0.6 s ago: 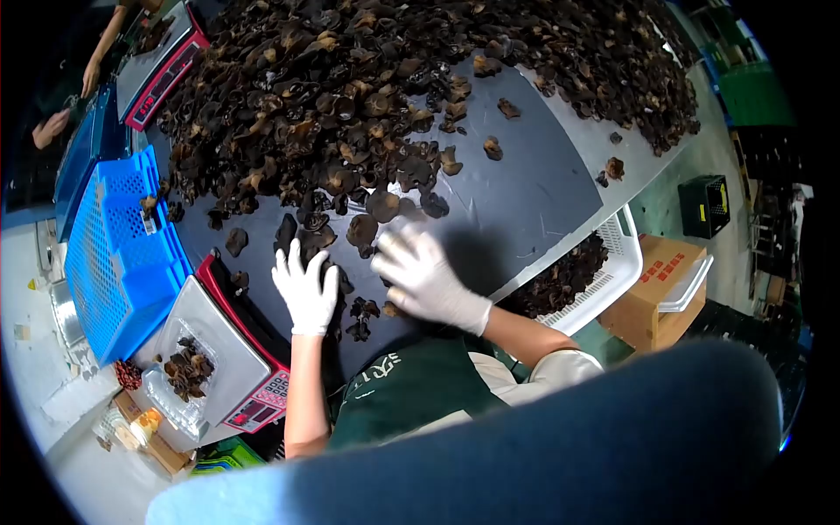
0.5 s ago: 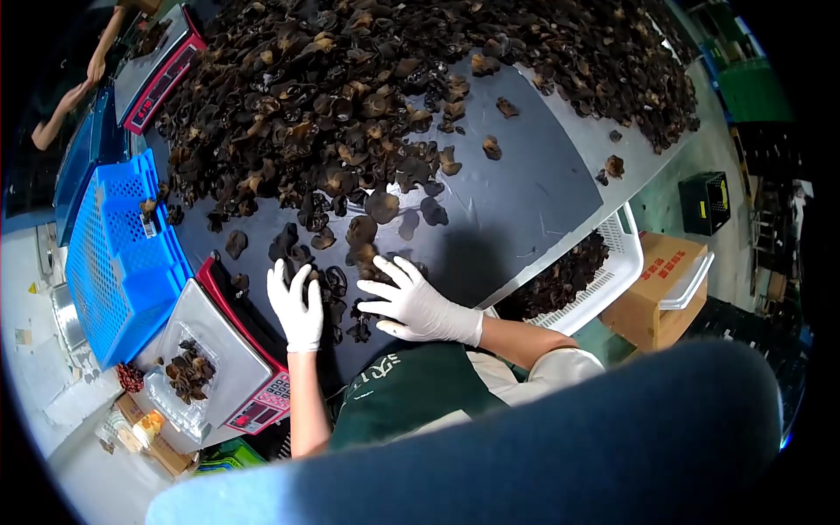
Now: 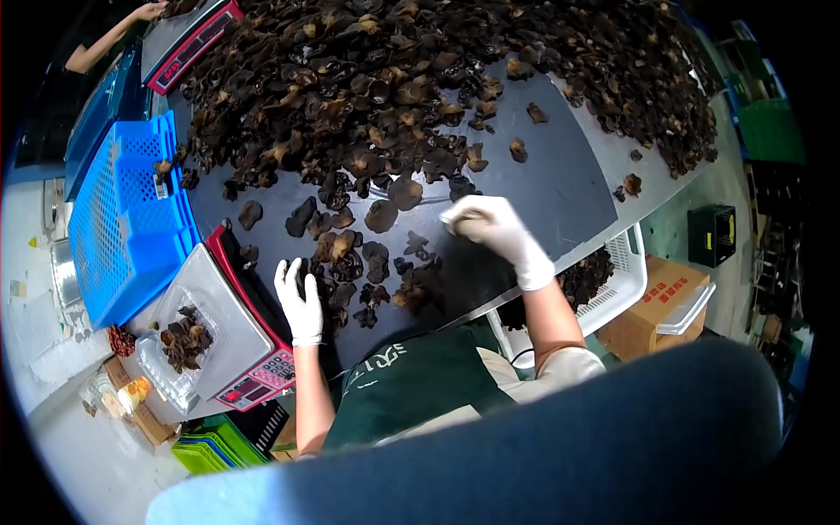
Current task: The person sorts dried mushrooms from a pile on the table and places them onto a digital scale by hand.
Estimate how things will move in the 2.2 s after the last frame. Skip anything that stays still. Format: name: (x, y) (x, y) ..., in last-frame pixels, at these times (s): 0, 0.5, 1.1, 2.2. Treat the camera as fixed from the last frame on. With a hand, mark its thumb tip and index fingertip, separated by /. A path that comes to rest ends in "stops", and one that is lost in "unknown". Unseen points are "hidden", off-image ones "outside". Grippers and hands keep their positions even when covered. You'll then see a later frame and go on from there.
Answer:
handful of dark dried mushrooms: (358, 269) (363, 265) (380, 280) (180, 349)
left hand: (309, 276)/(297, 260) (345, 254)/(339, 233) (383, 320)/(343, 284) (182, 363)/(161, 353)
right hand: (457, 227)/(447, 220) (394, 255)/(389, 225) (411, 315)/(395, 273) (178, 367)/(157, 355)

